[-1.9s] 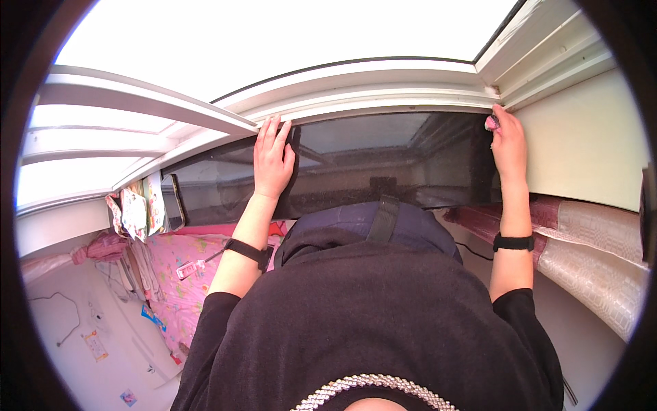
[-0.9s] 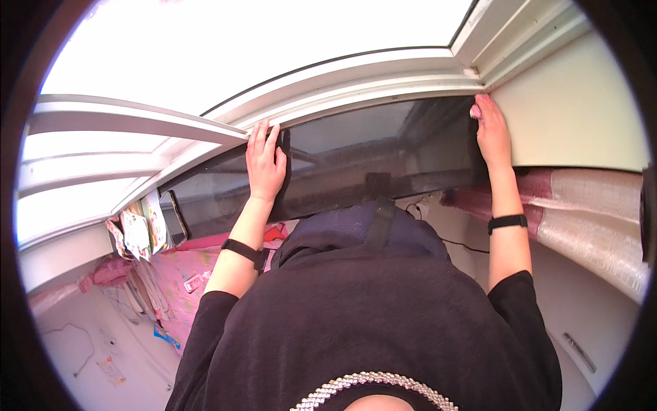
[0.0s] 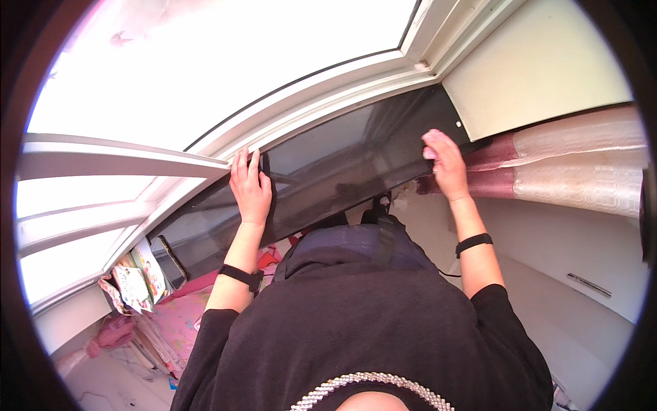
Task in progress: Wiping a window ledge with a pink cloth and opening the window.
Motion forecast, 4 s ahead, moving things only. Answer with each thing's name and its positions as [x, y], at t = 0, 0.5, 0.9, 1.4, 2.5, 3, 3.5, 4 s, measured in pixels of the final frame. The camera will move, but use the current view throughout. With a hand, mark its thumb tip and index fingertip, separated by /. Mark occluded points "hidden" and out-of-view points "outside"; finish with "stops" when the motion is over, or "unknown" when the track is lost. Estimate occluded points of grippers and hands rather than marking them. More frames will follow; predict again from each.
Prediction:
pink and white cloth: [430, 146] [477, 150] [465, 154] [398, 115] [350, 136] [363, 152] [330, 158] [205, 227]
left hand: [258, 175]/[254, 151] [254, 174]/[252, 152] [254, 175]/[252, 153] [257, 171]/[256, 151] [255, 170]/[254, 149] [361, 170]/[367, 148] [342, 182]/[346, 165] [225, 205]/[216, 196]
right hand: [445, 156]/[433, 138] [484, 157]/[479, 140] [465, 162]/[463, 147] [404, 123]/[393, 110] [355, 149]/[342, 138] [412, 125]/[408, 110] [413, 123]/[409, 109] unknown

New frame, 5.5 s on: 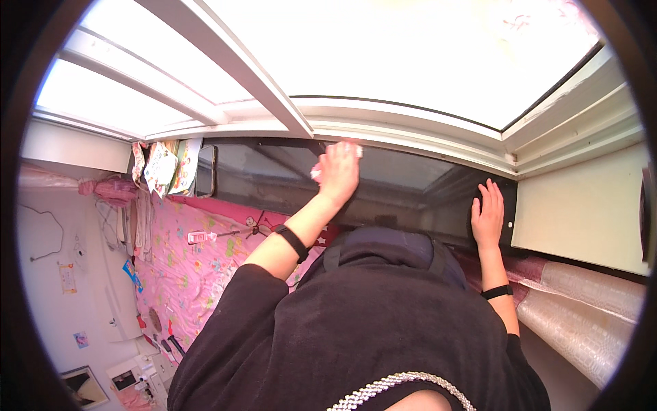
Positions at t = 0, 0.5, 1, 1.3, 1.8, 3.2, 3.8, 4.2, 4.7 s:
pink and white cloth: [334, 161] [303, 179] [349, 198] [359, 197] [321, 184] [371, 159] [353, 128] [476, 153] [412, 138]
left hand: [361, 160]/[360, 145] [300, 184]/[308, 170] [359, 215]/[377, 203] [348, 223]/[370, 220] [335, 197]/[351, 188] [339, 163]/[341, 145] [337, 162]/[340, 146] unknown

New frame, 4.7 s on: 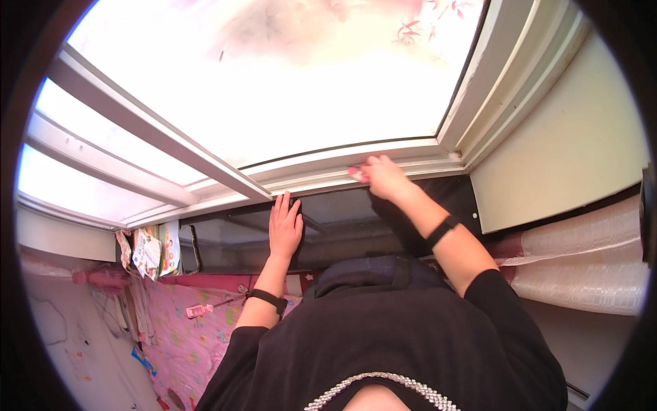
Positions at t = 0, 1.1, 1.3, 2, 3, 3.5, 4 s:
pink and white cloth: [359, 174] [418, 166] [364, 173] [447, 167] [431, 174] [390, 192] [447, 188]
right hand: [364, 184]/[360, 177] [413, 176]/[415, 168] [364, 187]/[363, 176] [454, 183]/[448, 166] [430, 169]/[429, 159] [396, 200]/[390, 184] [450, 181]/[448, 174]

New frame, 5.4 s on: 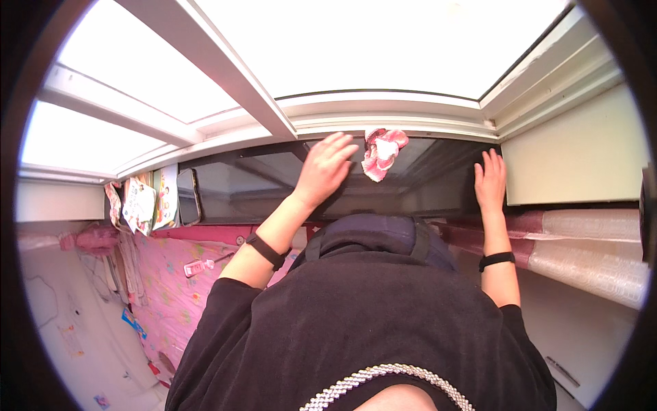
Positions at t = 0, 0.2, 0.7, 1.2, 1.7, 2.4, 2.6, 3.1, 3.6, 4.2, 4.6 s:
pink and white cloth: [383, 152] [385, 144] [339, 137] [296, 144] [399, 150] [392, 160] [381, 163] [459, 156] [444, 148] [428, 151] [495, 109]
left hand: [347, 163]/[355, 147] [386, 177]/[405, 163] [339, 158]/[357, 145] [312, 152]/[322, 143] [409, 171]/[427, 162] [255, 168]/[249, 156] [258, 168]/[251, 156] [259, 169]/[253, 156] [257, 169]/[251, 156] stops

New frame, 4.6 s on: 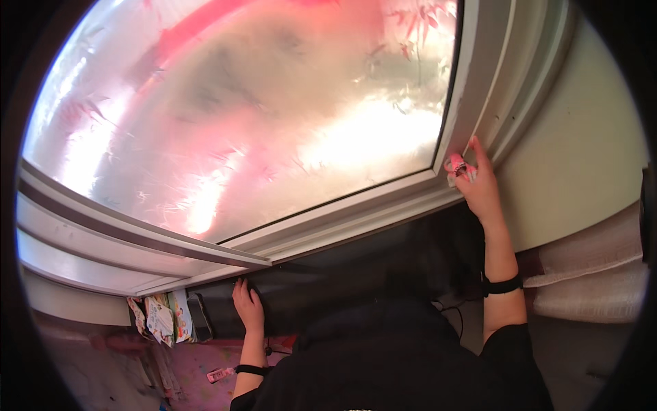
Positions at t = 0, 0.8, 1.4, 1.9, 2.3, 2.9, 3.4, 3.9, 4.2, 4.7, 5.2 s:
pink and white cloth: [458, 169] [362, 206] [344, 231] [403, 213] [450, 189] [324, 236] [401, 210] [451, 195] [418, 205] [349, 237] [381, 221]
frosted sliding window pane: [257, 103] [177, 131] [97, 158] stops
right hand: [454, 175]/[466, 147] [352, 211]/[357, 178] [352, 238]/[340, 230] [422, 216]/[412, 211] [453, 199]/[448, 197] [328, 256]/[321, 246] [418, 218]/[412, 214] [451, 205]/[447, 192] [418, 220]/[409, 211] [348, 247]/[341, 236] [397, 228]/[385, 220]

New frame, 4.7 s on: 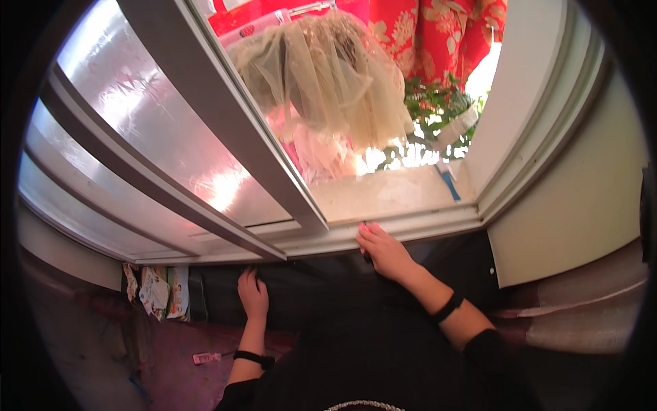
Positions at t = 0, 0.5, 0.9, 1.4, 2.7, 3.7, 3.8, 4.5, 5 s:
pink and white cloth: [364, 235] [397, 224] [455, 211] [456, 196] [367, 213] [423, 200] [409, 205] [383, 208] [458, 197]
right hand: [361, 245]/[357, 233] [411, 234]/[401, 224] [460, 217]/[455, 210] [461, 200]/[455, 198] [381, 217]/[379, 216] [419, 214]/[417, 210] [402, 217]/[400, 210] [393, 223]/[389, 218] [457, 209]/[455, 197]

